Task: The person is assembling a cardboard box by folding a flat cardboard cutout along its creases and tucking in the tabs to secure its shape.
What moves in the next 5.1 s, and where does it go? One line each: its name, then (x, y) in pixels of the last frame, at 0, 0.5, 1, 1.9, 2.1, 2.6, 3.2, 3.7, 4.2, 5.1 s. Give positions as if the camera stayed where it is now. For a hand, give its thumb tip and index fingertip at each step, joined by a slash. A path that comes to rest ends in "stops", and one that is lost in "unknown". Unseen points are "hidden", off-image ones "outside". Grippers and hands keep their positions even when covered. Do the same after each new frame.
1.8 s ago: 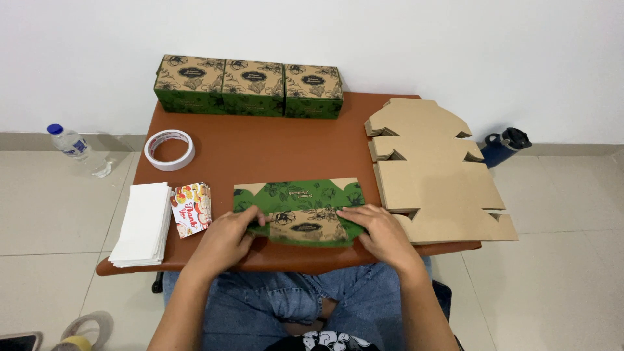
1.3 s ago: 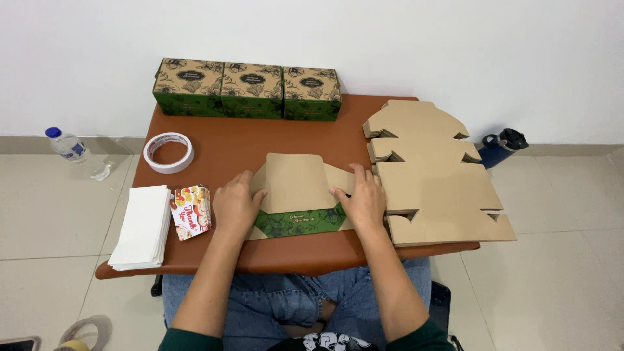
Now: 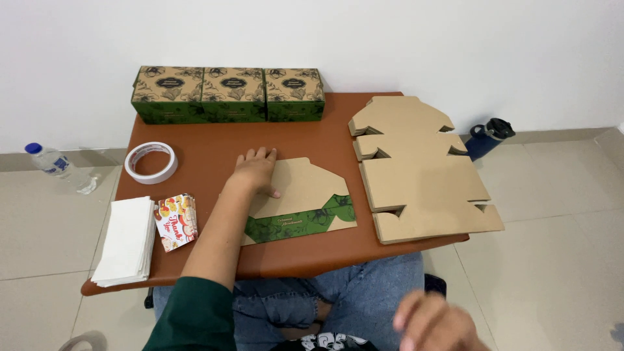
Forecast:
left hand: (276, 198)/(272, 151) (274, 191)/(281, 163) (299, 189)/(292, 168) (293, 200)/(262, 173) (296, 201)/(270, 170) (293, 204)/(288, 172) (298, 210)/(294, 165) (301, 208)/(295, 176) (293, 202)/(283, 172) (284, 213)/(268, 187)

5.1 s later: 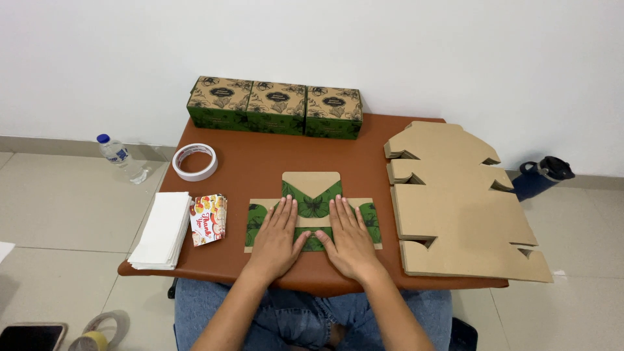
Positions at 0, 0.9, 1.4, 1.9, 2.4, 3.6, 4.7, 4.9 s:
left hand: (307, 229)/(296, 202) (302, 184)/(295, 175) (304, 161)/(298, 157) (282, 138)/(276, 137) (288, 148)/(284, 134) (262, 282)/(269, 265) (322, 295)/(322, 260) (325, 294)/(323, 260)
right hand: (317, 230)/(332, 204) (316, 235)/(330, 204) (316, 267)/(317, 236) (320, 283)/(322, 249) (324, 280)/(322, 254) (364, 288)/(353, 275) (328, 286)/(334, 252) (355, 279)/(358, 258)

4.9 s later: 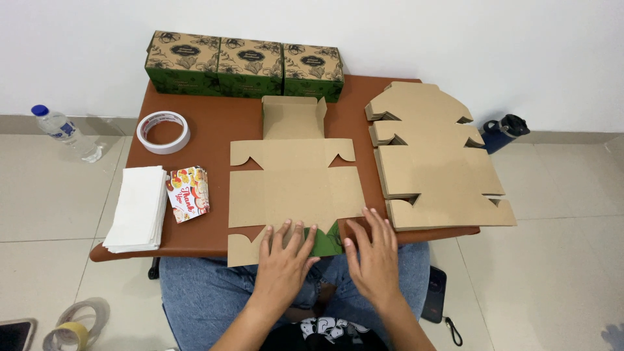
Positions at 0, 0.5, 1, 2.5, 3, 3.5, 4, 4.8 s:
left hand: (318, 258)/(313, 226) (319, 254)/(314, 224) (315, 238)/(311, 230) (317, 243)/(317, 217) (320, 242)/(317, 217) (260, 267)/(244, 246) (296, 280)/(272, 250) (299, 240)/(282, 211)
right hand: (347, 240)/(349, 220) (342, 242)/(351, 214) (327, 238)/(328, 213) (312, 182)/(321, 161) (316, 178)/(321, 157) (315, 274)/(314, 223) (319, 257)/(316, 217) (319, 260)/(315, 219)

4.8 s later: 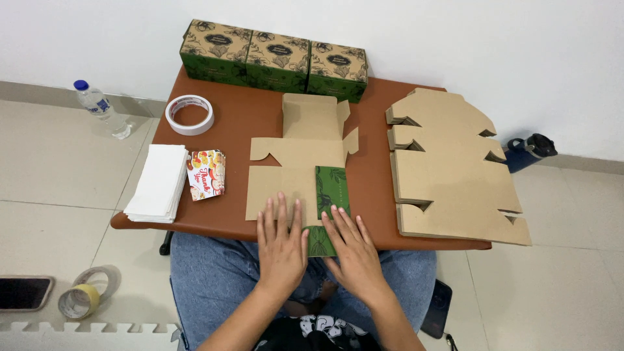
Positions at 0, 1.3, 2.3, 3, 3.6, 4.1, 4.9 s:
green and brown printed cardboard box: (306, 180) (312, 179) (314, 177) (314, 179) (314, 170) (314, 170) (312, 163)
left hand: (307, 232)/(294, 202) (306, 193)/(276, 167) (309, 182)/(287, 151) (296, 180)/(282, 156) (306, 204)/(299, 162) (338, 199)/(340, 201) (332, 190)/(337, 188)
right hand: (324, 255)/(324, 213) (325, 257)/(325, 215) (323, 257)/(323, 213) (382, 229)/(364, 218) (415, 192)/(400, 162) (373, 233)/(366, 229) (361, 220)/(362, 214)

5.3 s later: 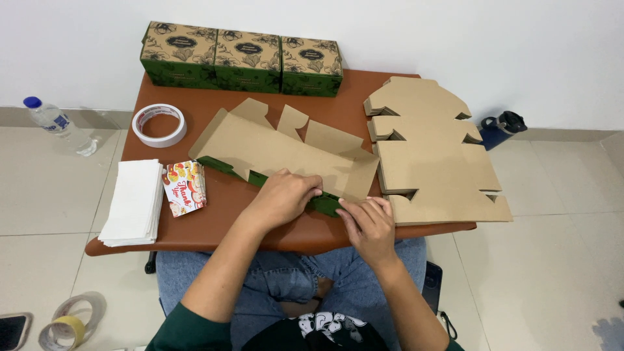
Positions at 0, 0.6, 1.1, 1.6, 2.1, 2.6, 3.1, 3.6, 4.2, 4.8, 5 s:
green and brown printed cardboard box: (290, 163) (288, 161) (282, 164) (286, 166) (294, 163) (265, 161) (265, 168) (268, 171) (271, 171) stops
left hand: (315, 190)/(320, 189) (318, 194)/(316, 200) (316, 202)/(317, 204) (309, 202)/(316, 206) (251, 188)/(262, 194) (279, 229)/(275, 213) (265, 238)/(264, 237) (266, 239)/(265, 233) (269, 232)/(267, 226) (275, 216)/(272, 210) (279, 214)/(268, 219)
right hand: (341, 208)/(340, 202) (330, 206)/(331, 200) (358, 152)/(362, 152) (376, 159)/(388, 149) (360, 217)/(346, 204) (310, 193)/(297, 177) (290, 198)/(295, 196) (290, 212)/(290, 212) (288, 203)/(287, 208) (288, 204)/(286, 209) (296, 200)/(289, 196)

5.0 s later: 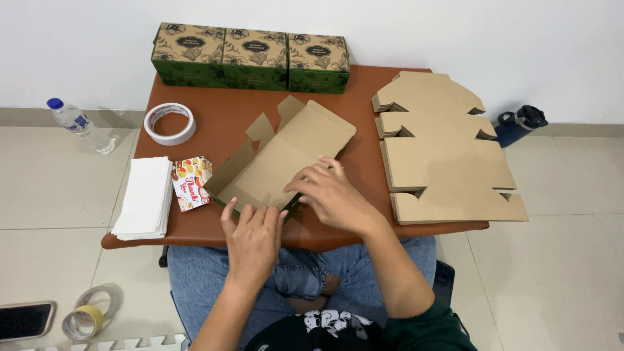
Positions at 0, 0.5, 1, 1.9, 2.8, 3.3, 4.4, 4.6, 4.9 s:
green and brown printed cardboard box: (280, 165) (280, 163) (278, 163) (283, 161) (297, 160) (297, 161) (295, 159) (297, 161) (305, 160)
left hand: (286, 210)/(275, 215) (283, 208)/(276, 219) (285, 210)/(277, 219) (296, 208)/(292, 206) (260, 203)/(277, 197) (266, 194)/(272, 198) (289, 203)/(295, 194) (289, 200)/(287, 196) (270, 173)/(277, 171)
right hand: (303, 197)/(296, 192) (337, 180)/(331, 172) (308, 189)/(306, 188) (310, 193)/(309, 200) (302, 220)/(301, 212) (305, 216)/(305, 220) (297, 218)/(302, 219) (335, 203)/(332, 183) (365, 183)/(361, 167)

